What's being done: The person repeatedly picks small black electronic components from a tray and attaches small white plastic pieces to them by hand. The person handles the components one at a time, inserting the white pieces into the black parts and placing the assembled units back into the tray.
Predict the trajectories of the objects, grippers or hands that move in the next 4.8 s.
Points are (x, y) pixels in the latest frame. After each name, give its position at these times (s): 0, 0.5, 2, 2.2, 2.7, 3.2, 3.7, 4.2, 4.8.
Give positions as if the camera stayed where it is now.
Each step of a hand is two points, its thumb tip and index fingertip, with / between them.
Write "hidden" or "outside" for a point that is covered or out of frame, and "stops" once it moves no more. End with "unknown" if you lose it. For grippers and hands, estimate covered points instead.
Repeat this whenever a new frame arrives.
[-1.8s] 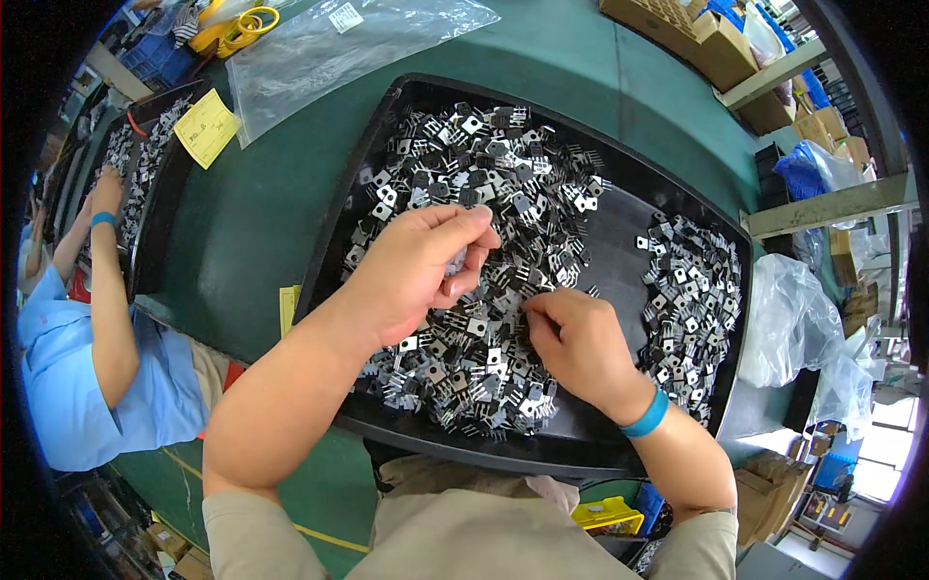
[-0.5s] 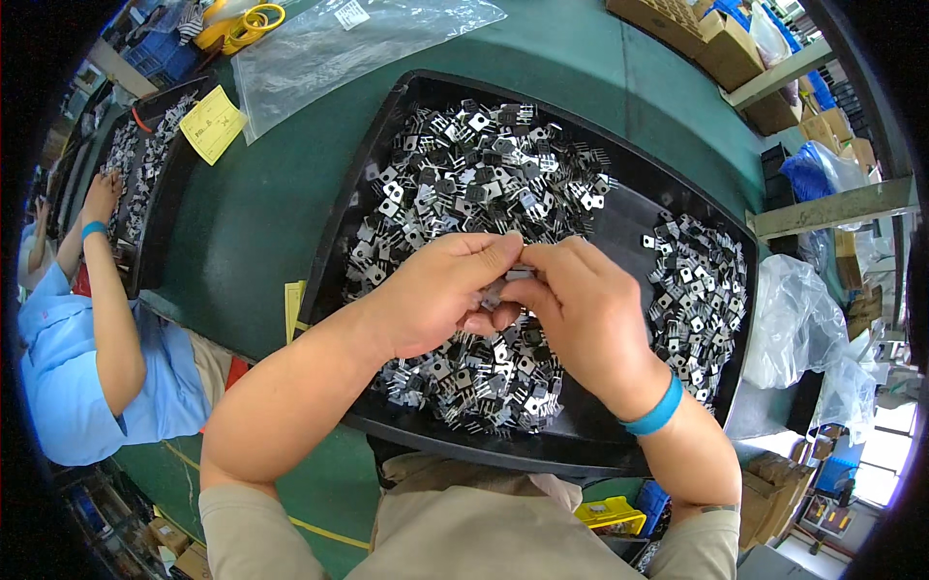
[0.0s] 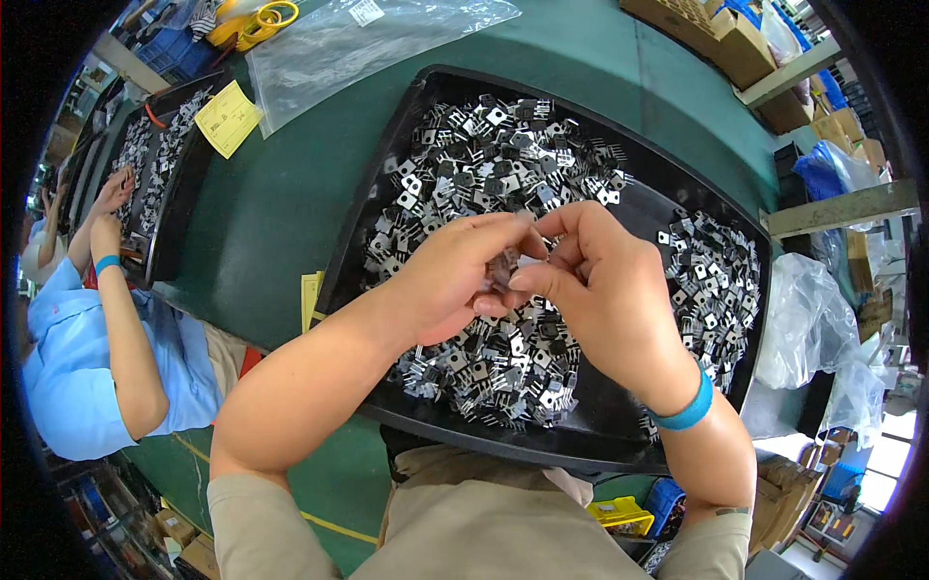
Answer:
bunch of small white plastic pieces: (501, 270) (513, 269) (487, 257) (508, 281) (502, 262) (496, 242) (489, 237) (487, 236) (500, 280)
left hand: (523, 215)/(543, 252) (534, 220)/(543, 251) (516, 208)/(520, 243) (536, 231)/(542, 273) (540, 246)/(547, 274) (520, 207)/(529, 224) (503, 199)/(509, 233) (504, 200)/(509, 231) (540, 231)/(549, 269)
right hand: (528, 274)/(546, 262) (548, 243)/(554, 239) (535, 341)/(545, 335) (562, 313)/(569, 307) (541, 277)/(572, 274) (494, 375)/(496, 365) (460, 372)/(456, 361) (458, 375)/(463, 372) (561, 286)/(561, 271)

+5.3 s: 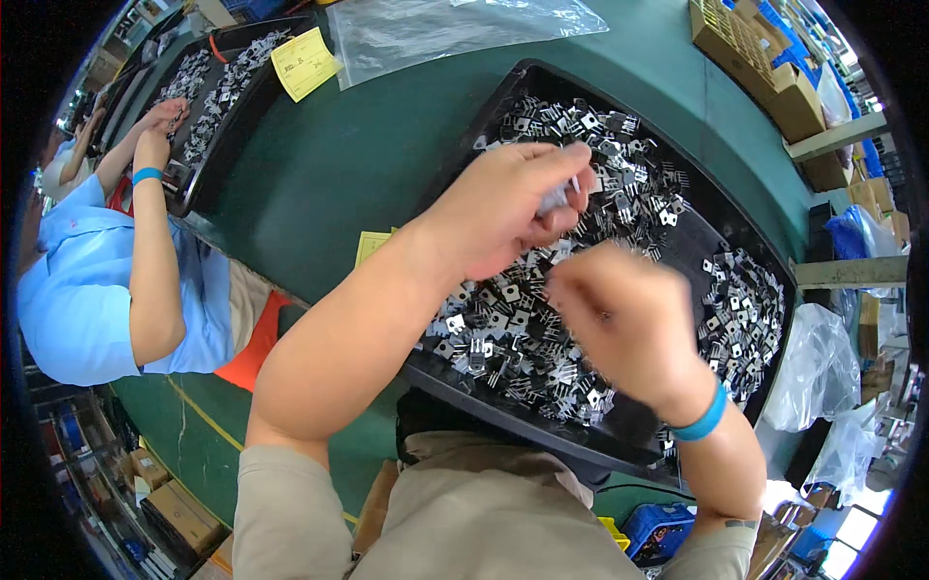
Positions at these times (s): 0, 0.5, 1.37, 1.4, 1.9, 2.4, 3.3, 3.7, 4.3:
bunch of small white plastic pieces: (553, 199) (551, 179) (554, 186) (555, 186) (546, 194) (602, 275) (644, 268) (638, 286) (631, 296)
black three-pin component: hidden hidden hidden hidden hidden hidden hidden (674, 351) (690, 329)
left hand: (582, 150)/(590, 190) (575, 129)/(583, 167) (582, 137)/(589, 175) (582, 137)/(588, 175) (574, 137)/(570, 182) (617, 217)/(631, 265) (670, 282)/(672, 284) (661, 305)/(660, 303) (661, 314)/(657, 322)
right hand: (561, 302)/(569, 294) (511, 343)/(507, 334) (456, 338)/(444, 333) (458, 341)/(447, 336) (525, 326)/(519, 313) (640, 297)/(639, 262) (645, 359)/(648, 354) (679, 357)/(680, 314) (692, 346)/(707, 323)

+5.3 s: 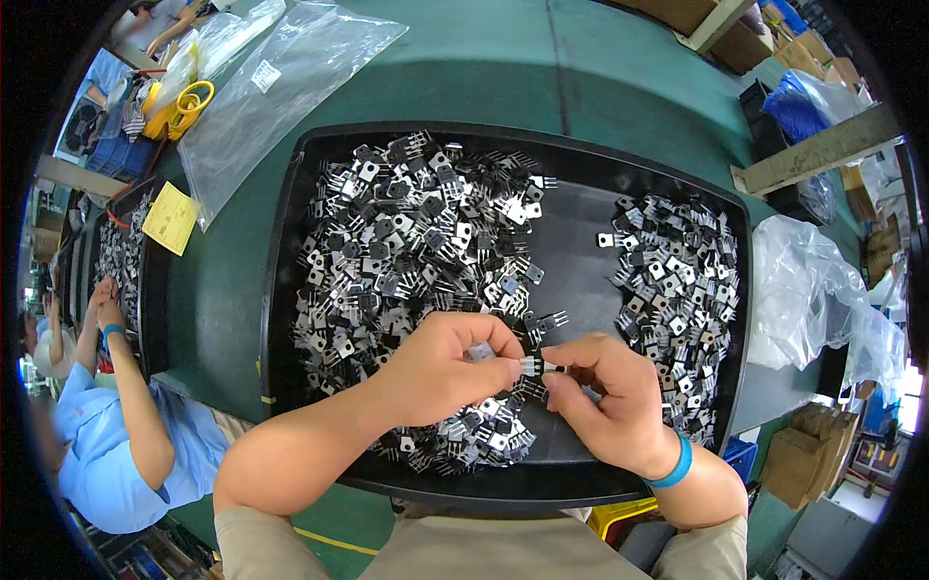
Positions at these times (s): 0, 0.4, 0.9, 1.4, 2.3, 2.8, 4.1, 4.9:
bunch of small white plastic pieces: (480, 352) (485, 376) (488, 365) (486, 368) (475, 359) (480, 353) (478, 368) (481, 329)
black three-pin component: hidden hidden (618, 347) (596, 352) (588, 337) (547, 366) (564, 355) hidden
left hand: (517, 369)/(515, 370) (511, 360)/(517, 364) (505, 353)/(527, 350) (506, 356)/(525, 350) (495, 308)/(514, 344) (526, 363)/(529, 371) (506, 351)/(518, 352) (506, 347)/(522, 329)
right hand: (551, 382)/(550, 360) (552, 374)/(543, 353) (621, 296)/(601, 314) (638, 325)/(594, 308) (579, 350)/(565, 325) (550, 381)/(550, 355) (579, 353)/(565, 344) (560, 376)/(554, 353)

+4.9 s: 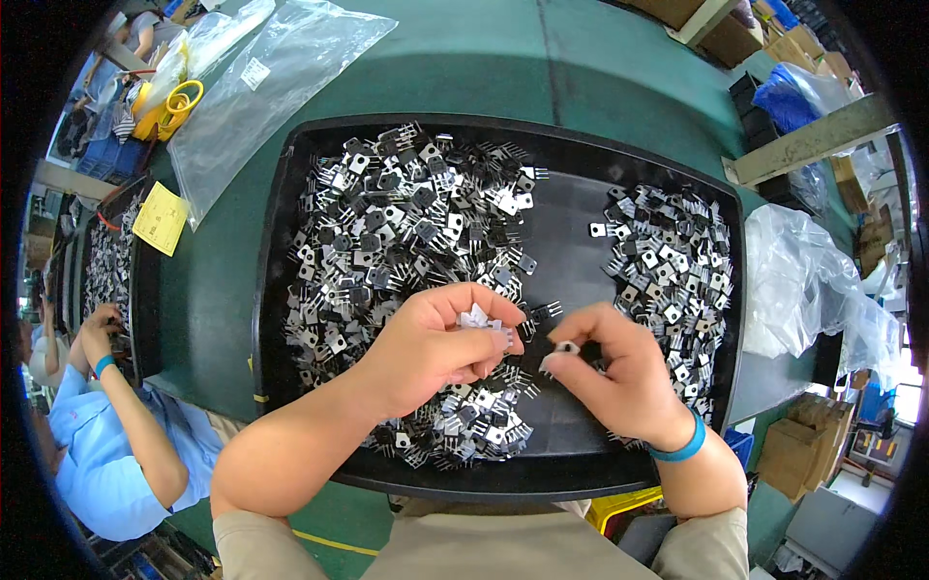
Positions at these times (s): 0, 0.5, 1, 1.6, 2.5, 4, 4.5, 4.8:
bunch of small white plastic pieces: (476, 320) (482, 324) (481, 340) (478, 345) (477, 360) (480, 345) stops
black three-pin component: (563, 351) (557, 384) (554, 358) (545, 361) hidden hidden hidden hidden
left hand: (502, 338)/(517, 320) (511, 339)/(523, 326) (523, 352)/(527, 352) (521, 364)/(518, 367) (504, 333)/(517, 343) (523, 366)/(520, 363) (523, 370)/(520, 367) (519, 374)/(514, 373)
right hand: (557, 367)/(551, 343) (545, 393)/(530, 357) (565, 377)/(564, 354) (558, 373)/(550, 354) (548, 371)/(557, 358) (574, 367)/(565, 353) (570, 362)/(558, 348) (563, 367)/(551, 353)

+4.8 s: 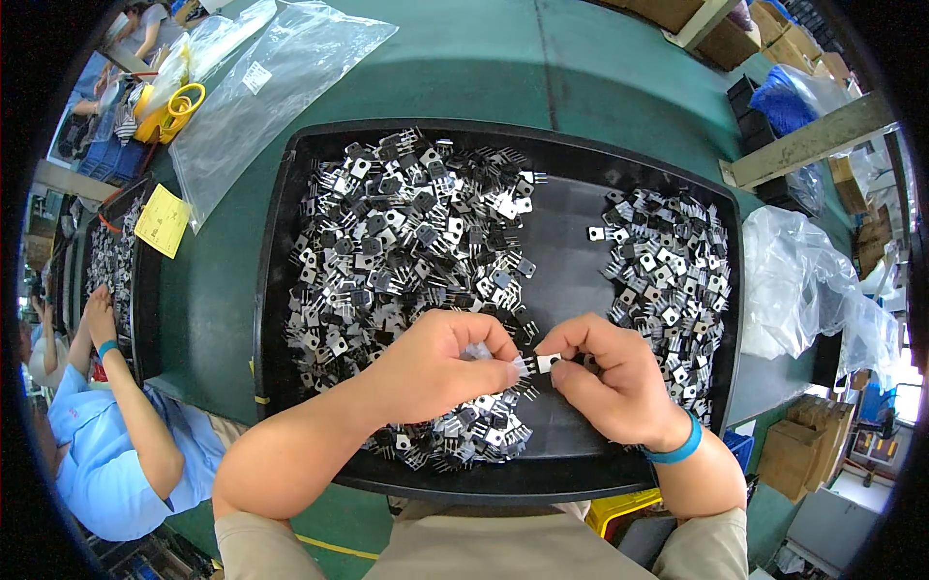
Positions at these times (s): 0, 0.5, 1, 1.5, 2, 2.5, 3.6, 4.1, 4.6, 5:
bunch of small white plastic pieces: (476, 352) (476, 353) (474, 349) (473, 345) (489, 327) (481, 363) (477, 347) (475, 374) (469, 347) (466, 345)
black three-pin component: (543, 364) (534, 367) (575, 350) hidden hidden hidden hidden hidden hidden hidden
black three-pin component: hidden hidden hidden hidden (560, 332) (546, 357) (532, 363) (527, 360) hidden hidden
left hand: (517, 375)/(512, 374) (513, 373)/(510, 378) (506, 351)/(513, 355) (495, 313)/(514, 318) (505, 332)/(521, 332) (510, 338)/(522, 349) (514, 362)/(509, 368) (503, 351)/(508, 359) (487, 317)/(513, 314) (485, 317)/(514, 317)
right hand: (560, 368)/(548, 355) (549, 374)/(537, 358) (544, 359)/(541, 351) (521, 396)/(531, 378) (558, 350)/(563, 325) (552, 371)/(545, 347) (539, 370)/(533, 345) (538, 364)/(533, 352) (531, 366)/(532, 348) (531, 383)/(543, 369)

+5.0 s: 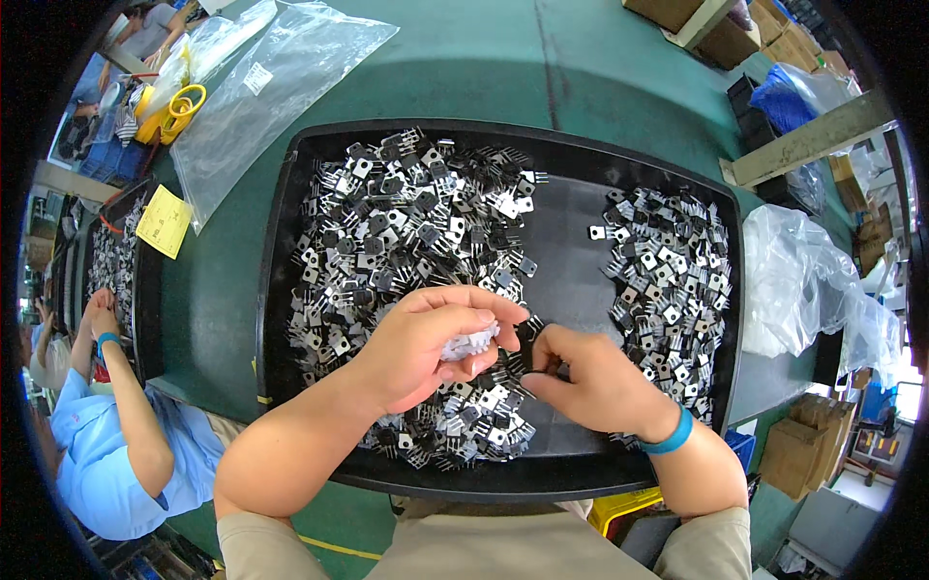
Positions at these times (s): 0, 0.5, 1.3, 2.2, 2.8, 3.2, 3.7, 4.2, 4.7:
bunch of small white plastic pieces: (469, 344) (484, 352) (482, 336) (473, 342) (472, 322) (481, 335) (465, 310) (469, 314) (474, 323)
black three-pin component: hidden hidden (555, 348) (534, 355) hidden hidden hidden hidden hidden
black three-pin component: hidden hidden hidden hidden hidden (542, 355) (535, 383) (542, 357) (533, 359)
left hand: (487, 315)/(516, 316) (502, 331)/(523, 307) (517, 343)/(526, 344) (515, 366)/(513, 368) (501, 338)/(513, 316) (514, 351)/(519, 342) (499, 317)/(506, 303) (503, 321)/(517, 304) (510, 336)/(524, 317)
right hand: (533, 382)/(545, 368) (546, 383)/(521, 338) (563, 362)/(563, 340) (545, 363)/(541, 344) (517, 392)/(528, 367) (540, 362)/(550, 349) (537, 394)/(520, 352) (548, 364)/(550, 344) (537, 372)/(546, 358)

